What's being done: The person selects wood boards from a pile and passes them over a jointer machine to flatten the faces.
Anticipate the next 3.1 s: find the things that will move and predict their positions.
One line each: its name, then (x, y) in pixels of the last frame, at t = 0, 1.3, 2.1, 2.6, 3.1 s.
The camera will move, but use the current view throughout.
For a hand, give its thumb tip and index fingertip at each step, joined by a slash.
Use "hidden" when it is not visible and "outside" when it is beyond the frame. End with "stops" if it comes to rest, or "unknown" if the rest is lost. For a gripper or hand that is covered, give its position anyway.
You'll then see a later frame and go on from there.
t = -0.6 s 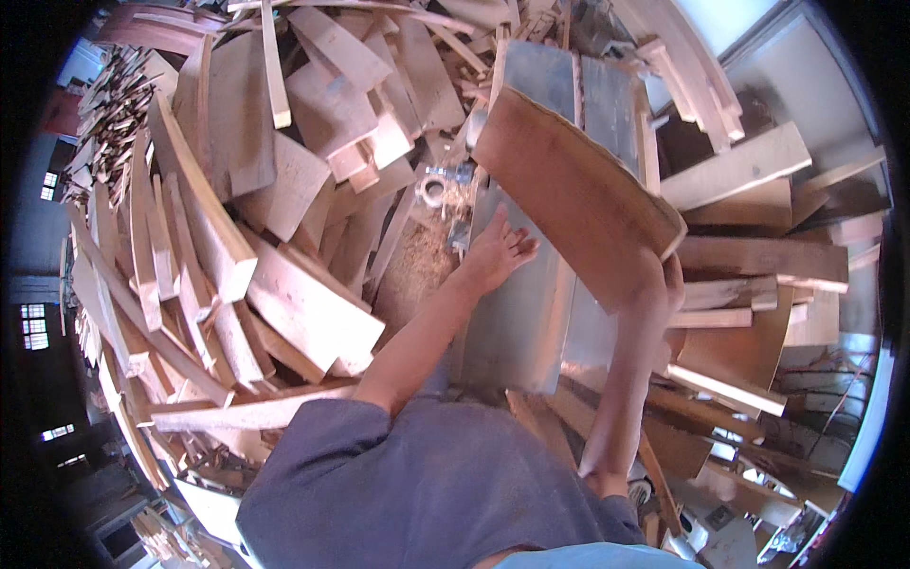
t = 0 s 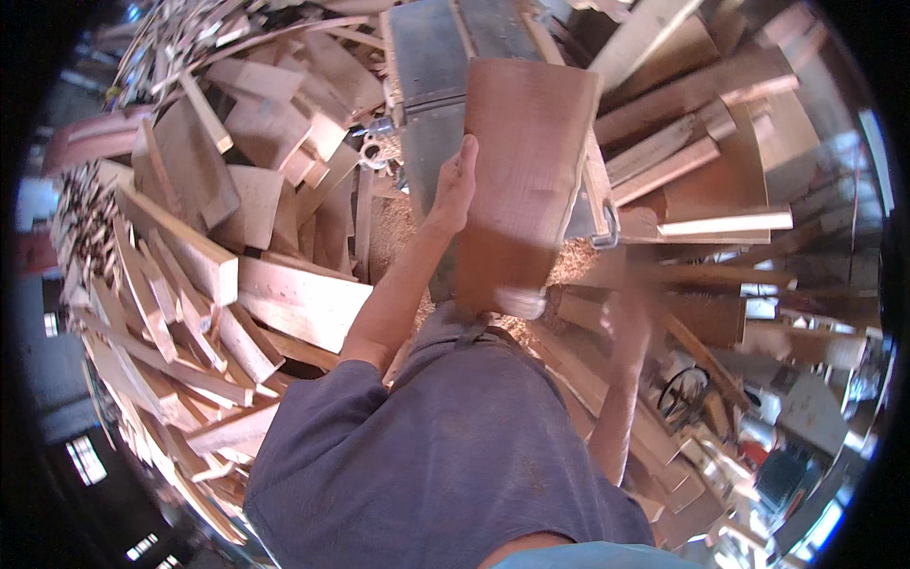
wide reddish-brown wood board: (523, 182) (468, 215) (454, 153) (450, 135) (445, 124)
left hand: (471, 139)/(484, 149) (490, 209)/(466, 187) (474, 142)/(450, 125) (468, 120)/(444, 106) (464, 104)/(440, 90)
right hand: (615, 304)/(623, 290) (495, 301)/(488, 317) (485, 235)/(477, 255) (480, 208)/(474, 226) (470, 192)/(468, 209)

